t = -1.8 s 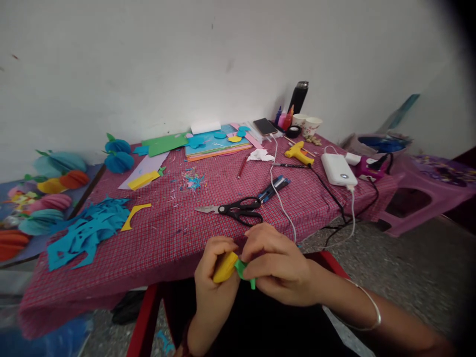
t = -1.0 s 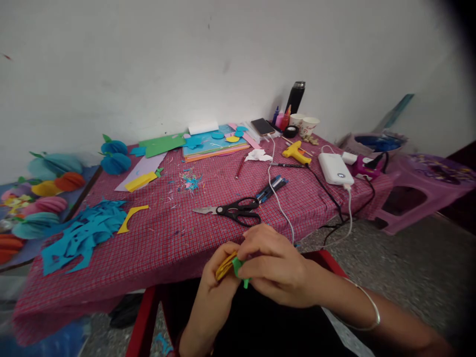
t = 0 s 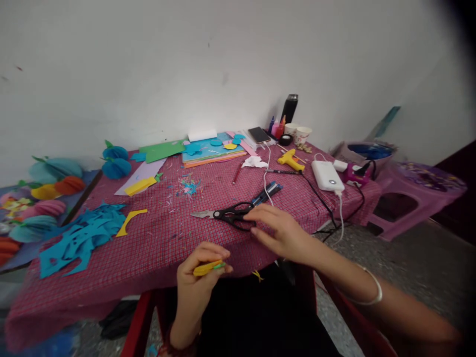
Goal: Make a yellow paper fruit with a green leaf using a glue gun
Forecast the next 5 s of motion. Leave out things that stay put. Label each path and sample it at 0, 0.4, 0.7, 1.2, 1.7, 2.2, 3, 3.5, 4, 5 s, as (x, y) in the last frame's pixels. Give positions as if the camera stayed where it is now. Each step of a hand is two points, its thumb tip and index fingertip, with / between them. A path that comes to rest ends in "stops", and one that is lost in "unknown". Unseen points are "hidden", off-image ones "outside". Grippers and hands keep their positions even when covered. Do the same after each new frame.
yellow paper fruit with green leaf: (207, 268) (204, 278) (194, 284) (195, 289) (196, 288) (200, 286) (202, 275) (203, 271) (204, 271) (197, 269)
black-handled scissors: (225, 215) (224, 215) (239, 227) (250, 266) (251, 266) (252, 266) (256, 265) (258, 260) (259, 260) (250, 224)
left hand: (223, 264)/(221, 260) (219, 270)/(216, 267) (212, 276)/(206, 271) (212, 278)/(209, 277) (213, 279)/(212, 273) (219, 277)/(215, 275) (223, 273)/(216, 267) (228, 268)/(221, 265) (230, 270)/(222, 266) (215, 265)/(212, 262)
right hand: (252, 232)/(240, 224) (239, 218)/(230, 209) (247, 238)/(229, 223) (273, 261)/(240, 251) (278, 261)/(242, 251) (278, 257)/(241, 250) (280, 254)/(247, 250) (279, 252)/(250, 246) (283, 250)/(252, 245) (260, 236)/(245, 218)

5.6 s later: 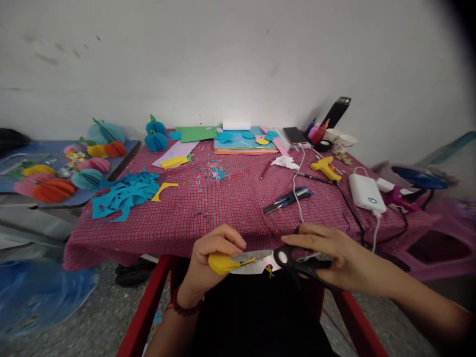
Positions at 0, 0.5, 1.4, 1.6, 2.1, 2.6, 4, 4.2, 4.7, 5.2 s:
yellow paper fruit with green leaf: (225, 263) (228, 259) (234, 246) (240, 245) (247, 249) (249, 256) (243, 238) (242, 242) (245, 241) (247, 246)
black-handled scissors: (288, 261) (284, 230) (254, 203) stops
left hand: (243, 265)/(243, 260) (233, 249)/(238, 241) (216, 233)/(241, 236) (225, 229)/(246, 238) (231, 233)/(251, 243) (261, 272)/(255, 251) (234, 234)/(235, 228) (226, 229)/(233, 228) (231, 231)/(239, 230) (233, 232)/(252, 239)
right hand: (309, 260)/(279, 241) (298, 241)/(282, 222) (259, 248)/(248, 236) (250, 264)/(241, 228) (259, 246)/(261, 247) (262, 237)/(265, 243) (249, 238)/(249, 235) (251, 239)/(252, 235) (257, 235)/(255, 228) (263, 228)/(264, 232)

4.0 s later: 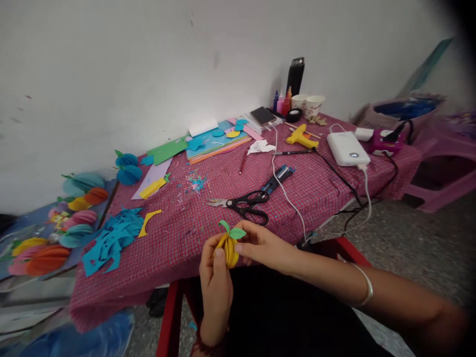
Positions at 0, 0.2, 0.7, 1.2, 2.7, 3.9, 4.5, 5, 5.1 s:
yellow paper fruit with green leaf: (229, 248) (229, 251) (232, 250) (231, 257) (242, 258) (248, 256) (240, 256) (215, 255) (215, 255)
left hand: (219, 247)/(222, 238) (211, 243)/(220, 238) (212, 246)/(227, 239) (211, 248)/(237, 246) (247, 266)/(244, 257) (248, 267)/(248, 261) (241, 259)/(236, 250) (221, 252)/(210, 243) (220, 252)/(209, 243)
right hand: (230, 249)/(235, 242) (233, 247)/(236, 241) (240, 240)/(239, 233) (243, 232)/(247, 235) (249, 245)/(242, 233) (245, 243)/(240, 233) (245, 227)/(240, 222) (274, 192)/(261, 189) (265, 203)/(254, 198)

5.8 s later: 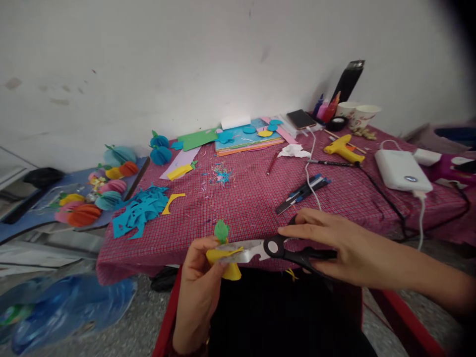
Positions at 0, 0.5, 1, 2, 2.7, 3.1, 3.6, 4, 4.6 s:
yellow paper fruit with green leaf: (223, 259) (224, 260) (233, 257) (240, 256) (246, 259) (244, 258) (241, 260) (244, 263) (248, 266)
black-handled scissors: (281, 249) (287, 249) (290, 251) (296, 251) (299, 251) (301, 254) (300, 253) (297, 255) (299, 257)
left hand: (227, 258)/(215, 248) (227, 261)/(218, 251) (238, 258)/(228, 238) (249, 260)/(241, 236) (255, 264)/(251, 239) (253, 264)/(254, 241) (252, 268)/(250, 241) (254, 273)/(255, 244) (255, 273)/(260, 246)
right hand: (311, 254)/(277, 233) (319, 254)/(283, 234) (316, 258)/(285, 240) (321, 260)/(290, 241) (324, 258)/(293, 242) (324, 263)/(294, 245) (325, 262)/(295, 243) (322, 261)/(290, 246) (326, 264)/(294, 251)

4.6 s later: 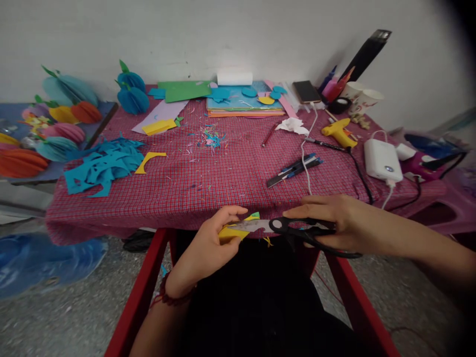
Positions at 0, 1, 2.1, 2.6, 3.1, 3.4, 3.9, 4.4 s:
yellow paper fruit with green leaf: (233, 232) (215, 227) (216, 209) (216, 212) (223, 213) (230, 223) (241, 213) (247, 223)
black-handled scissors: (286, 226) (274, 196) (236, 185) stops
left hand: (240, 239)/(248, 214) (226, 225)/(223, 218) (191, 190)/(223, 188) (207, 198)/(223, 183) unknown
right hand: (308, 233)/(281, 220) (290, 207)/(274, 190) unknown

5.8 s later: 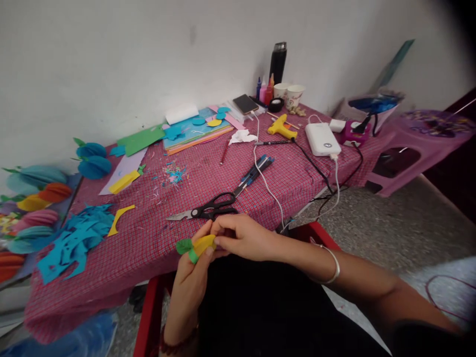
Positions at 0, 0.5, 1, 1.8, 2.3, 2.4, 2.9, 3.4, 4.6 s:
yellow paper fruit with green leaf: (201, 245) (211, 238) (220, 257) (207, 255) (212, 252) (212, 251) (208, 250) (207, 249) (224, 252)
left hand: (210, 245)/(210, 227) (222, 237)/(227, 231) (226, 265)/(229, 244) (226, 291)/(199, 229) (209, 259)/(219, 232) (210, 249)/(221, 235) (227, 248)/(226, 246) (228, 251)/(226, 253) (238, 266)/(226, 228)
right hand: (216, 241)/(217, 243) (224, 235)/(219, 232) (221, 251)/(219, 261) (220, 256)/(214, 256) (220, 248)/(219, 255) (221, 245)/(219, 252) (216, 245)/(205, 241) (215, 250)/(204, 243) (231, 249)/(234, 253)

